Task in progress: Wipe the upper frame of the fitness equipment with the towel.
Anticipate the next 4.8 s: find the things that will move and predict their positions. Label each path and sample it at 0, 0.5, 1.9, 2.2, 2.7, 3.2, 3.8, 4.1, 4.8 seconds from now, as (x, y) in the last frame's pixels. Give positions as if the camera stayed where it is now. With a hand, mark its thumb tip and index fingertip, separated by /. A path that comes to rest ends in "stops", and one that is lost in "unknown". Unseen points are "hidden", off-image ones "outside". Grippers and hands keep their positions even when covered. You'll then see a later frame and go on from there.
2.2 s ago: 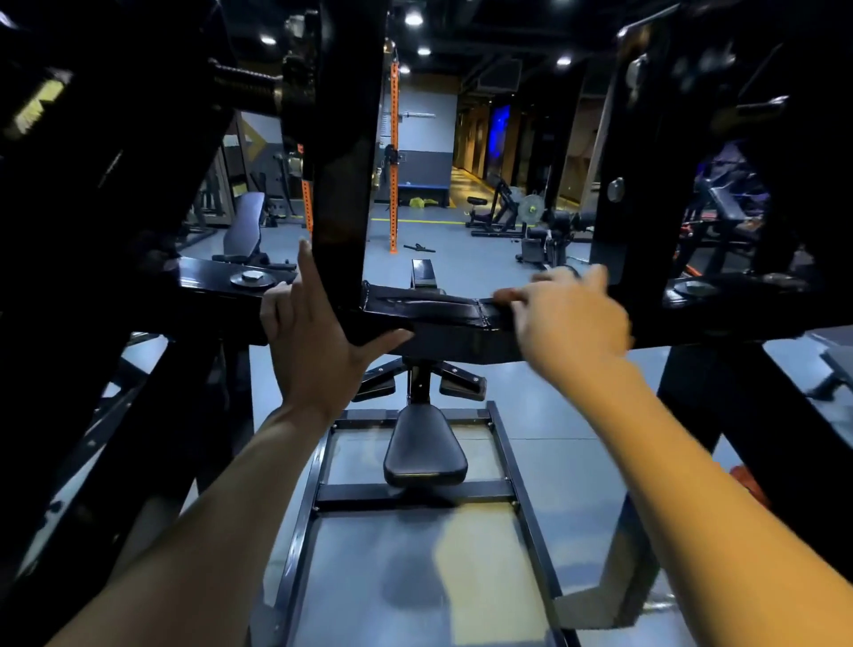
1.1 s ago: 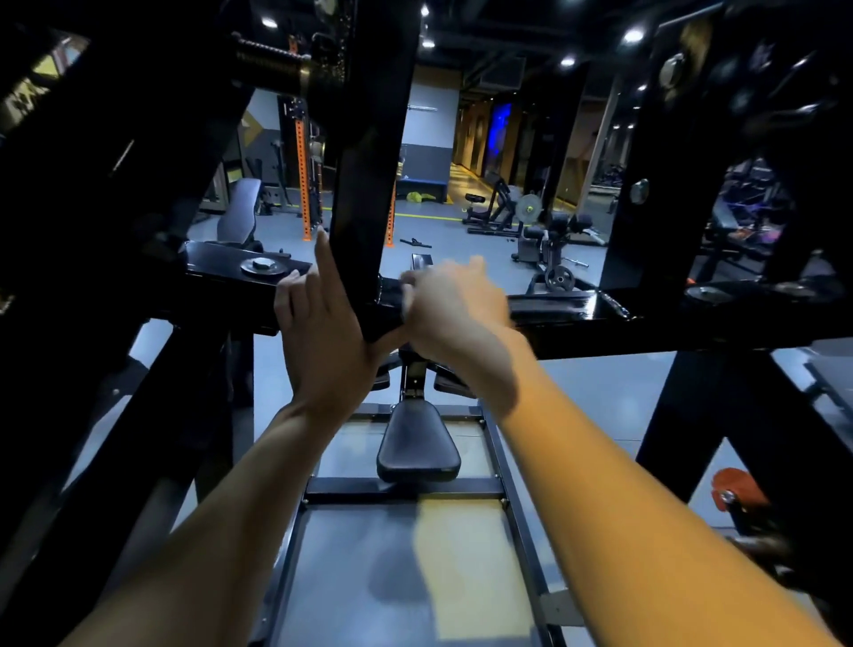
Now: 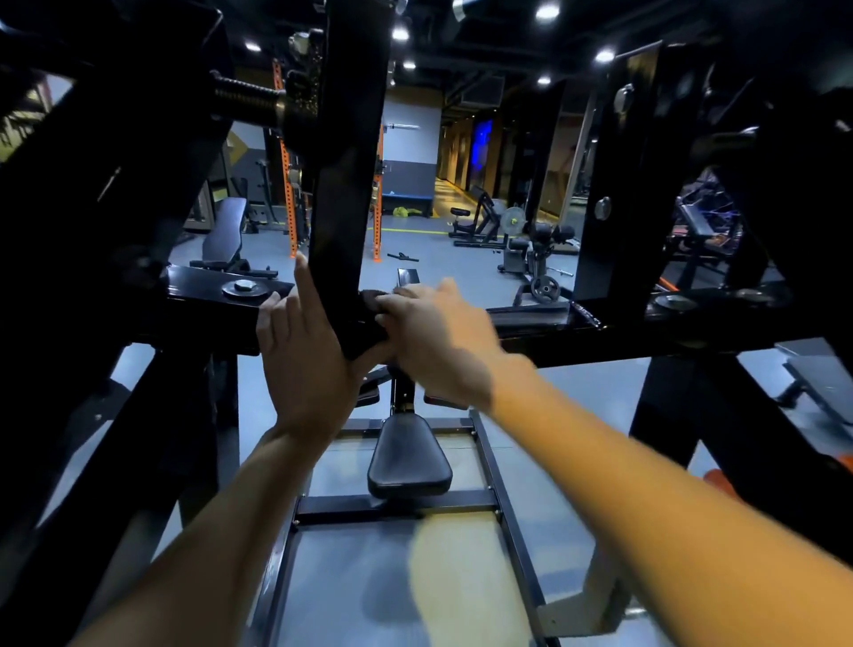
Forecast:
brown towel: (372, 303) (369, 300) (380, 301) (539, 307) (531, 307) (535, 307) (529, 304) (364, 292) (442, 306)
right hand: (397, 319)/(388, 308) (397, 310)/(390, 313) (392, 315)/(387, 320) (564, 317)/(560, 314) (553, 309)/(550, 308) (555, 310)/(549, 311) (556, 309)/(553, 319) (381, 308)/(376, 313) (467, 310)/(459, 305)

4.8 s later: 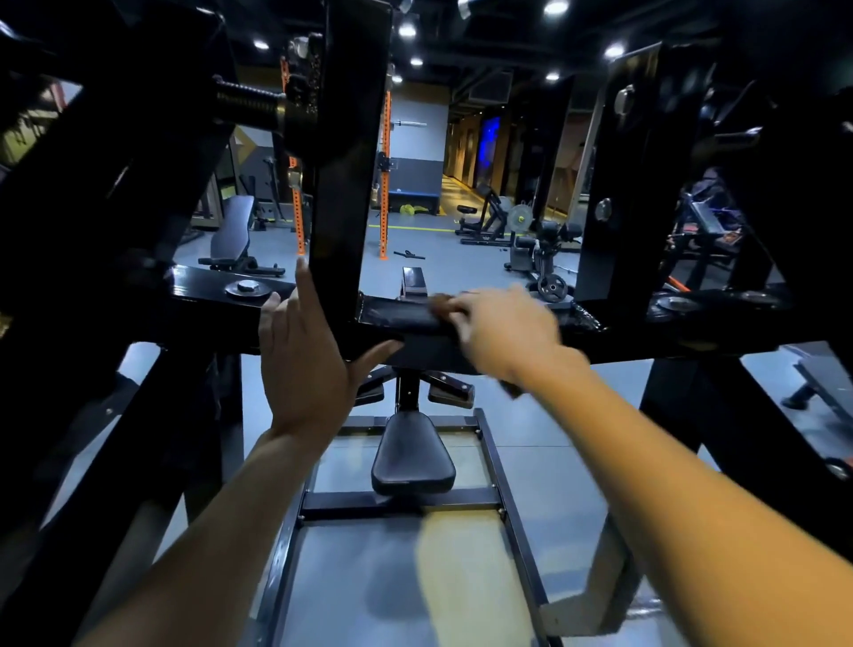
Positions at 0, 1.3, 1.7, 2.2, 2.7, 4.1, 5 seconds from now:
brown towel: (443, 307) (479, 402) (498, 472) (450, 474) (468, 456) (400, 296) (385, 295)
left hand: (396, 333)/(295, 264) (384, 356)/(327, 318) (477, 428)/(485, 455) (460, 434)/(477, 455) (461, 480)/(456, 459) (402, 345)/(304, 280) (403, 348)/(308, 280)
right hand: (467, 311)/(459, 306) (486, 350)/(460, 352) (526, 419)/(490, 421) (489, 444)/(486, 393) (496, 439)/(496, 389) (417, 294)/(414, 313) (405, 281)/(400, 299)

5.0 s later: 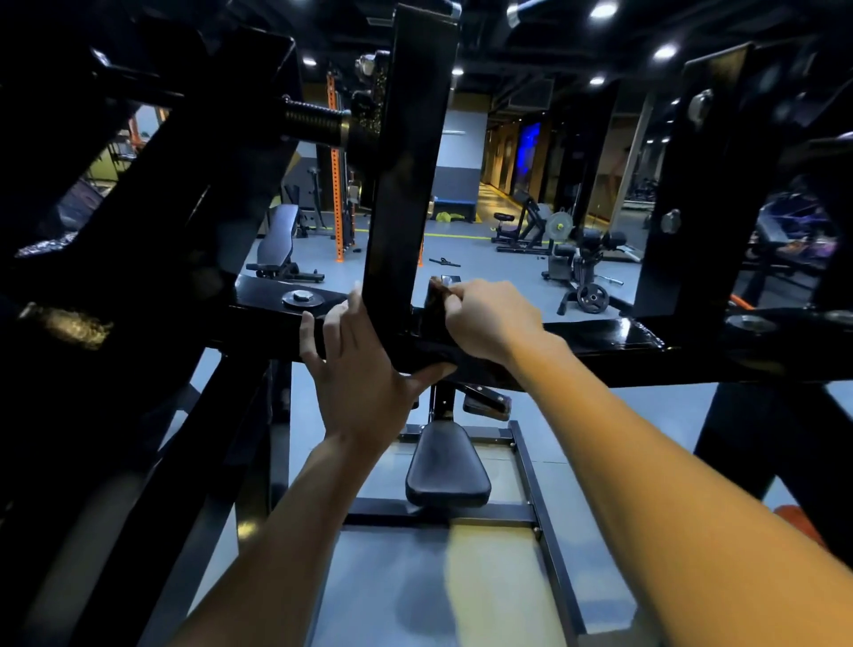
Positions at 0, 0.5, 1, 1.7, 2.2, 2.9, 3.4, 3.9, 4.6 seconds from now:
brown towel: (435, 307) (432, 306) (545, 316) (478, 320) (479, 316) (419, 302) (422, 309) (431, 308) (560, 313)
right hand: (455, 293)/(449, 311) (447, 302)/(442, 319) (557, 321)/(556, 325) (494, 329)/(490, 315) (496, 330)/(496, 326) (437, 323)/(428, 324) (435, 318)/(428, 328) (454, 322)/(440, 316) (579, 326)/(580, 333)

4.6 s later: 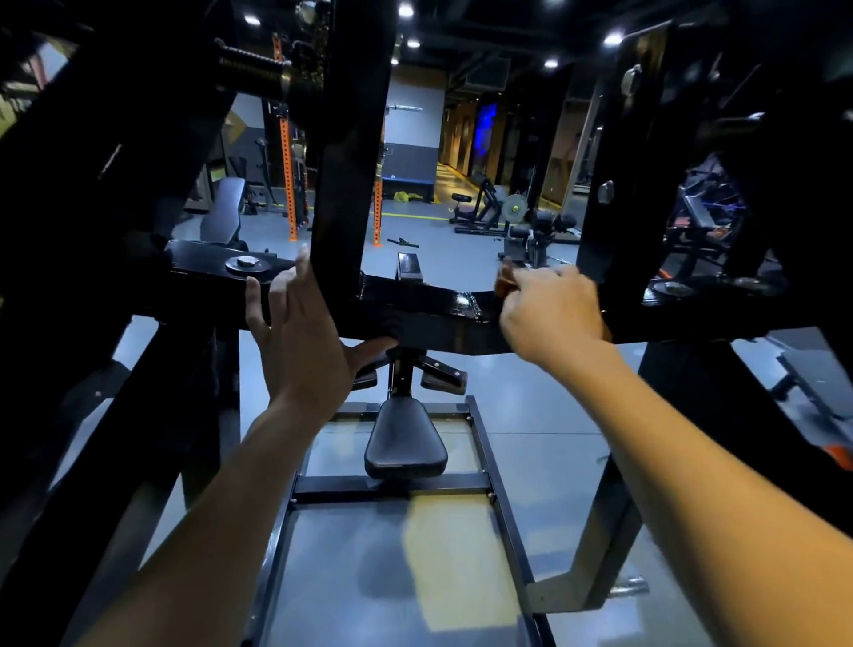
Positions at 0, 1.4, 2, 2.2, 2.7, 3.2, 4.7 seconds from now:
brown towel: (505, 280) (438, 282) (507, 280) (528, 284) (537, 281) (394, 313) (421, 315)
left hand: (395, 330)/(294, 254) (392, 332)/(295, 256) (392, 332)/(294, 256) (394, 333)/(295, 258) (395, 337)/(296, 256) (320, 348)/(298, 250) (348, 315)/(314, 264)
right hand: (522, 292)/(524, 299) (458, 298)/(448, 295) (533, 304)/(530, 298) (534, 305)/(539, 304) (549, 300)/(547, 299) (388, 358)/(387, 261) (397, 349)/(425, 287)

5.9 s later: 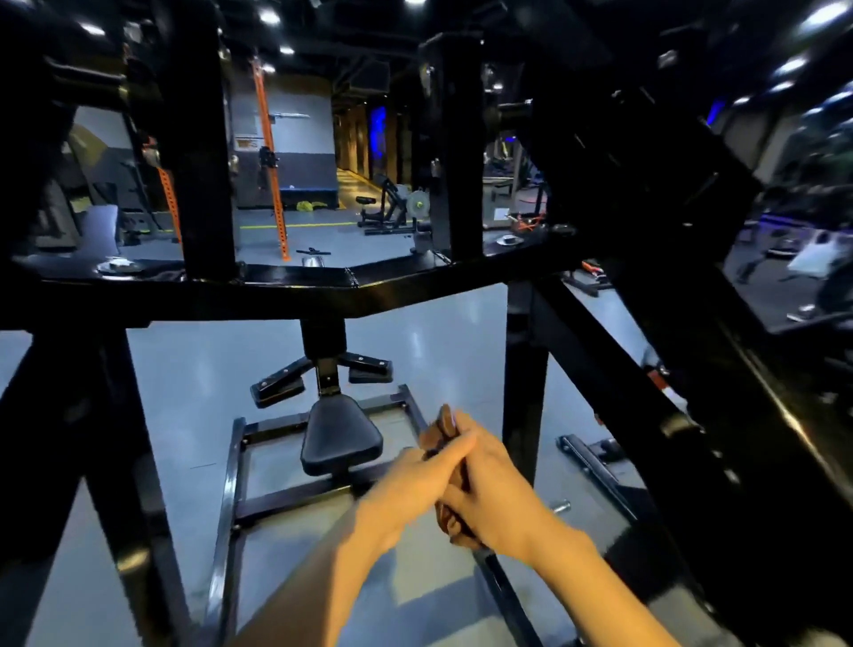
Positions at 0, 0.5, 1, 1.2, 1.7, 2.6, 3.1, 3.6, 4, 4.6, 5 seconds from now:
brown towel: (450, 474) (604, 644) outside outside outside outside outside outside outside outside outside
left hand: (474, 429)/(474, 446) (581, 583)/(597, 585) outside outside outside outside outside outside outside (816, 470)/(753, 406) (805, 460)/(759, 405)
right hand: (427, 486)/(440, 415) (631, 605)/(603, 634) outside outside outside outside outside outside outside outside outside

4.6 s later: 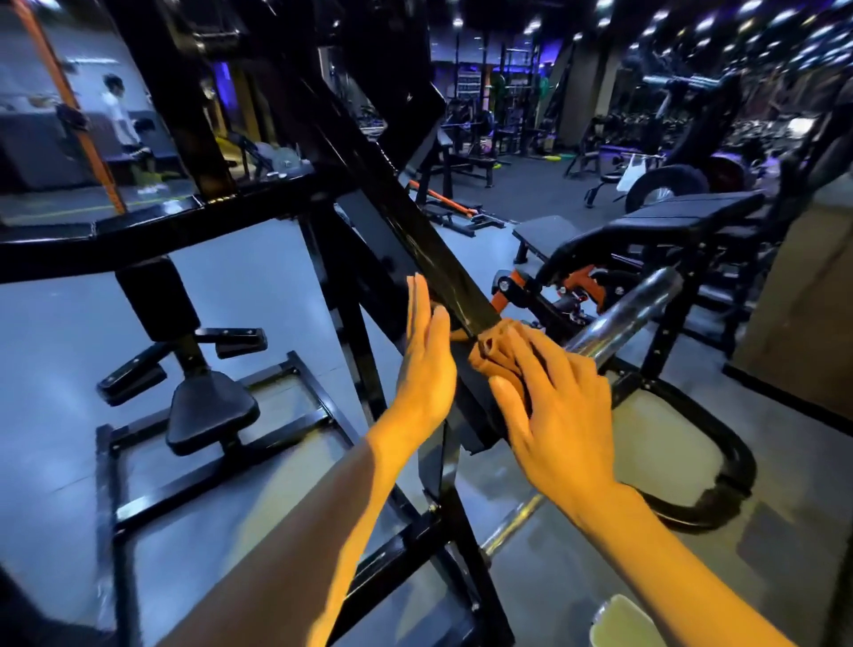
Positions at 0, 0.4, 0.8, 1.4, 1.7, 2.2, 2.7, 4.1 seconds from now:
brown towel: (496, 354) (466, 322) (455, 304) (485, 329) (453, 281) (470, 315) (476, 312) (494, 339)
left hand: (440, 311)/(416, 277) (431, 305)/(418, 275) (431, 301)/(458, 286) (437, 299)/(472, 305) (430, 292)/(454, 282) (435, 298)/(477, 295) (433, 298)/(469, 292) (445, 322)/(426, 290)
right hand: (499, 372)/(517, 327) (481, 342)/(492, 295) (468, 324)/(481, 284) (503, 340)/(507, 305) (473, 299)/(479, 264) (482, 341)/(499, 295) (485, 335)/(502, 290) (502, 363)/(521, 316)

